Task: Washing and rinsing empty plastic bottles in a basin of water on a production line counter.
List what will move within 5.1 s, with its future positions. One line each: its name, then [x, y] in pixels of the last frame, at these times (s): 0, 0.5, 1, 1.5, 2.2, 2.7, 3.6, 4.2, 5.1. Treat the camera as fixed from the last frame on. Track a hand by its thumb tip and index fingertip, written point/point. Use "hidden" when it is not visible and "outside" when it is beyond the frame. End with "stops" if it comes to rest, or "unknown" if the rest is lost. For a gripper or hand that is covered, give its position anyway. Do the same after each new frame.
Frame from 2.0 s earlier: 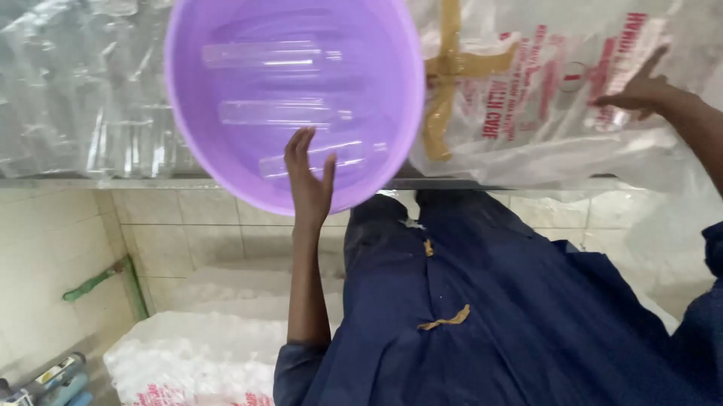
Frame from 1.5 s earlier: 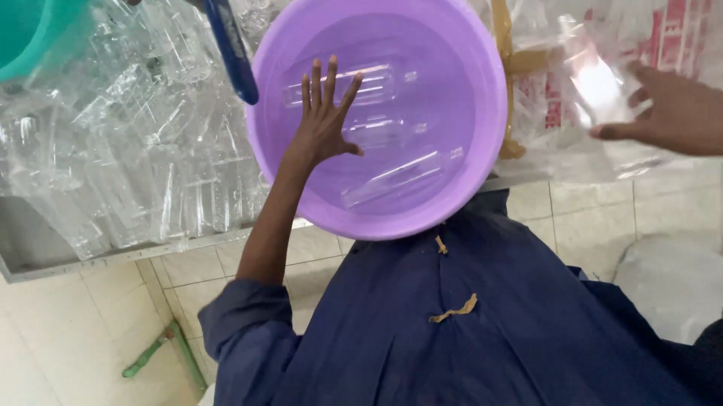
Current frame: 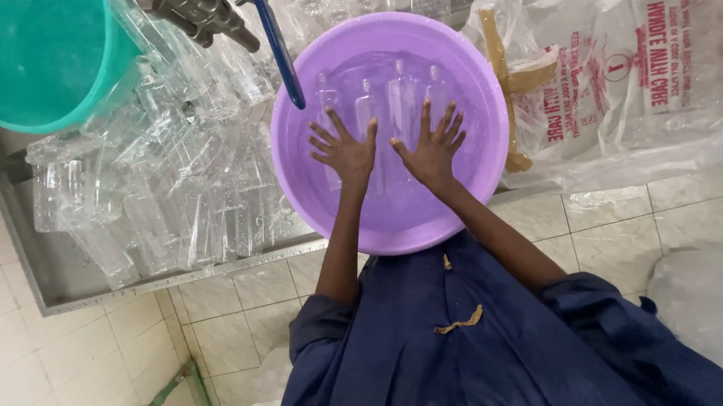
clear plastic bottle: [438, 115] [426, 112] [421, 107] stops
left hand: [376, 124]/[326, 110] [387, 135]/[340, 127] stops
right hand: [390, 143]/[427, 100] [390, 145]/[404, 102] [383, 141]/[398, 101] [385, 141]/[404, 108] [386, 142]/[396, 103] stops

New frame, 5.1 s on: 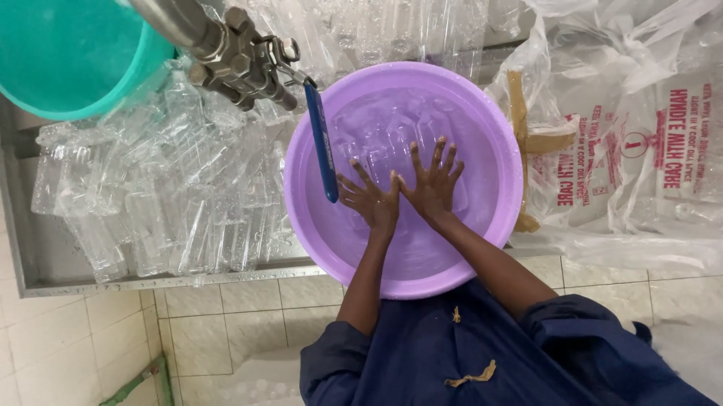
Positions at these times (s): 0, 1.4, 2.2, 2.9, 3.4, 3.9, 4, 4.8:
clear plastic bottle: [350, 169] [349, 179] [360, 187] [404, 217] [402, 231] [390, 229] [397, 254] [393, 260]
clear plastic bottle: [434, 149] [434, 160] [434, 175] [452, 211] [448, 232] [436, 225] [450, 260] [431, 272]
left hand: [393, 173]/[351, 161] [391, 174]/[345, 161] [341, 182]/[361, 176] [397, 211]/[403, 197] [390, 227]/[414, 226] [390, 261]/[411, 243] [394, 258]/[409, 249] [374, 250]/[381, 241]
right hand: [397, 178]/[414, 143] [396, 176]/[415, 140] [457, 180]/[441, 174] [468, 244]/[459, 214] [455, 237]/[432, 226] [450, 256]/[437, 246] [438, 248]/[429, 250] [436, 260]/[417, 261]

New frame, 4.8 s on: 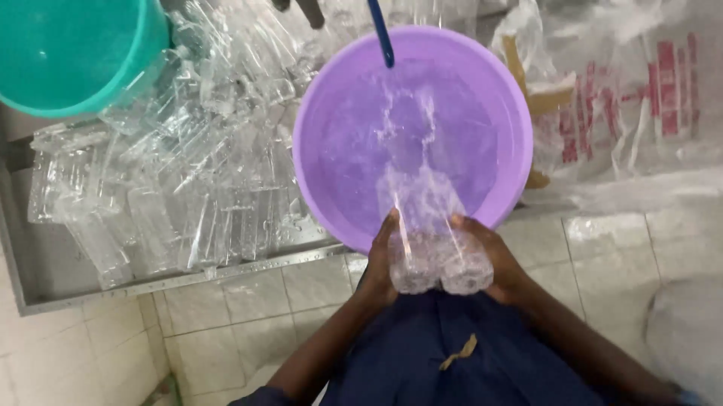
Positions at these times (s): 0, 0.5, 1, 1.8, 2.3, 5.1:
clear plastic bottle: [409, 231] [398, 231] [366, 243] [239, 184] [40, 37] outside
clear plastic bottle: hidden hidden [398, 144] [398, 144] [398, 144] [407, 242]
clear plastic bottle: hidden hidden [454, 126] [454, 126] [454, 126] [429, 243]
clear plastic bottle: [452, 231] [462, 229] [426, 252] [314, 182] hidden [108, 44]
left hand: [391, 219]/[394, 216] [376, 227]/[413, 223] [332, 242]/[392, 220] [190, 193]/[232, 164] [29, 27]/[24, 64] [420, 217]/[415, 193]
right hand: [457, 216]/[436, 224] [476, 238]/[450, 225] [437, 257]/[441, 229] [473, 223]/[469, 216] [471, 224]/[465, 218] [459, 202]/[437, 194]

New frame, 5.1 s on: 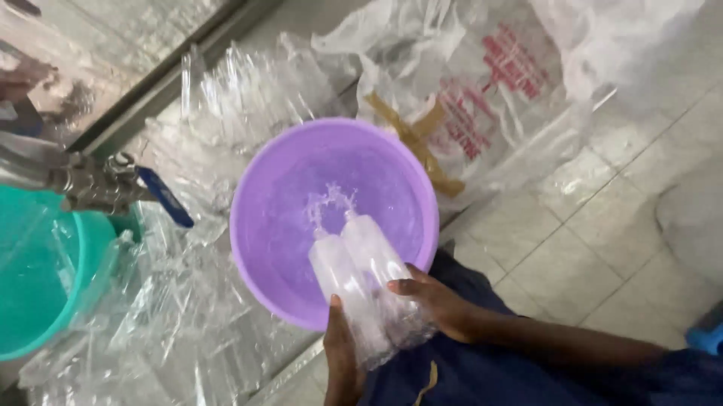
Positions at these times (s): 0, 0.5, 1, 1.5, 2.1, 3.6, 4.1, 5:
clear plastic bottle: [348, 295] [347, 271] [347, 274] [318, 287] [302, 295] hidden hidden hidden
clear plastic bottle: [386, 280] [387, 261] [388, 258] [371, 243] [373, 231] hidden hidden hidden
translucent white plastic bag: [633, 39] [633, 39] [633, 39] [633, 39] [633, 39] [633, 39] [633, 39] [496, 35]
taped plastic bag with red print: [474, 96] [474, 96] [474, 96] [474, 96] [474, 96] [474, 96] [474, 96] [415, 130]
left hand: [352, 268]/[341, 249] [341, 214]/[354, 204] [331, 272]/[369, 265] [306, 279]/[344, 250] [285, 281]/[336, 256] [121, 238]/[133, 223] [309, 230]/[320, 220] [519, 150]/[465, 118]
right hand: [374, 239]/[364, 239] [383, 259]/[390, 246] [393, 241]/[384, 258] [382, 231]/[357, 254] [380, 217]/[368, 241] [405, 235]/[401, 224] [551, 36]/outside [578, 19]/[594, 8]

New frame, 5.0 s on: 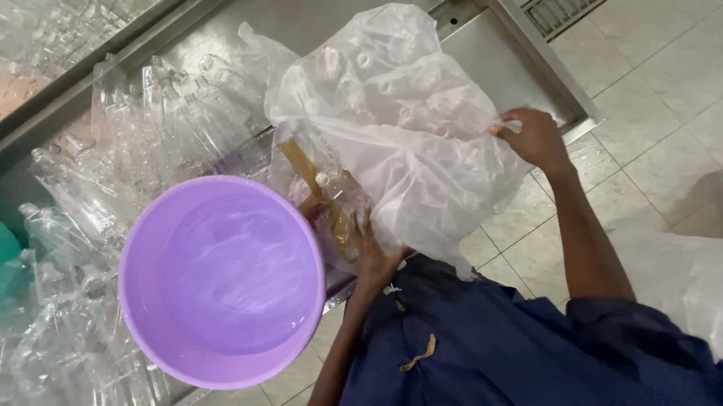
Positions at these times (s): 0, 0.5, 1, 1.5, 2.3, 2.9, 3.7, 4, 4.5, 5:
translucent white plastic bag: [401, 135] [447, 119] [533, 78] [471, 123] [471, 123] [471, 123] [471, 123] [471, 123] [471, 123] hidden
taped plastic bag with red print: [333, 197] [328, 190] [388, 167] [383, 177] stops
clear plastic bottle: hidden hidden hidden [414, 206] [276, 288] [191, 283] [191, 283] [191, 283] [176, 306] [170, 310]
clear plastic bottle: hidden hidden hidden hidden [361, 185] [223, 252] [223, 252] [223, 252] [205, 276] [203, 285]
clear plastic bottle: hidden hidden hidden hidden hidden hidden [292, 208] [264, 241] [264, 241] [248, 258]
clear plastic bottle: hidden hidden hidden hidden hidden hidden hidden hidden [283, 189] [248, 244]
left hand: [414, 248]/[369, 207] [399, 234]/[356, 211] [479, 215]/[505, 187] [412, 196]/[416, 178] [265, 323]/[259, 294] [262, 239]/[268, 235] [356, 216]/[358, 202] [381, 245]/[364, 236] [217, 275]/[168, 298] [239, 275]/[184, 282]
right hand: [488, 126]/[507, 114] outside/[570, 4] [613, 12]/[614, 18] [453, 211]/[449, 195] [366, 230]/[367, 186] [359, 176]/[337, 147] [284, 212]/[287, 176] [329, 152]/[318, 121] [268, 224]/[266, 186] [246, 292]/[238, 242]

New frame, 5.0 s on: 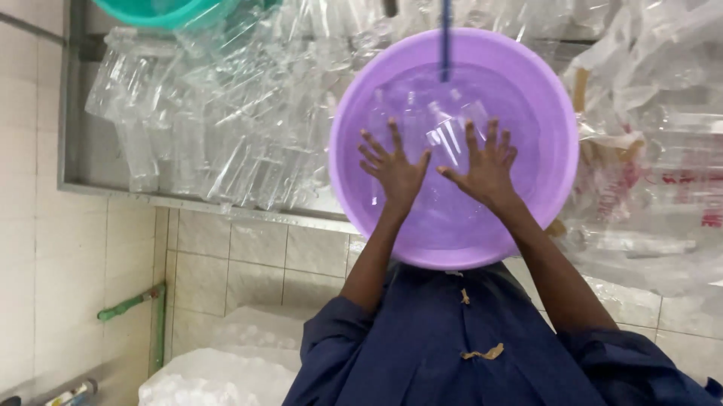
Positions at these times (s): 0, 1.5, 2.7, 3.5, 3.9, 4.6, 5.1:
clear plastic bottle: [382, 138] [403, 132] [395, 136] [395, 136] [395, 131] stops
clear plastic bottle: [413, 138] [432, 132] stops
clear plastic bottle: [479, 133] [495, 139] [495, 130] stops
left hand: [430, 153]/[390, 121] [444, 151]/[410, 133] stops
right hand: [438, 174]/[468, 124] [445, 150]/[485, 121] [450, 150]/[483, 121] [443, 150]/[480, 120] stops

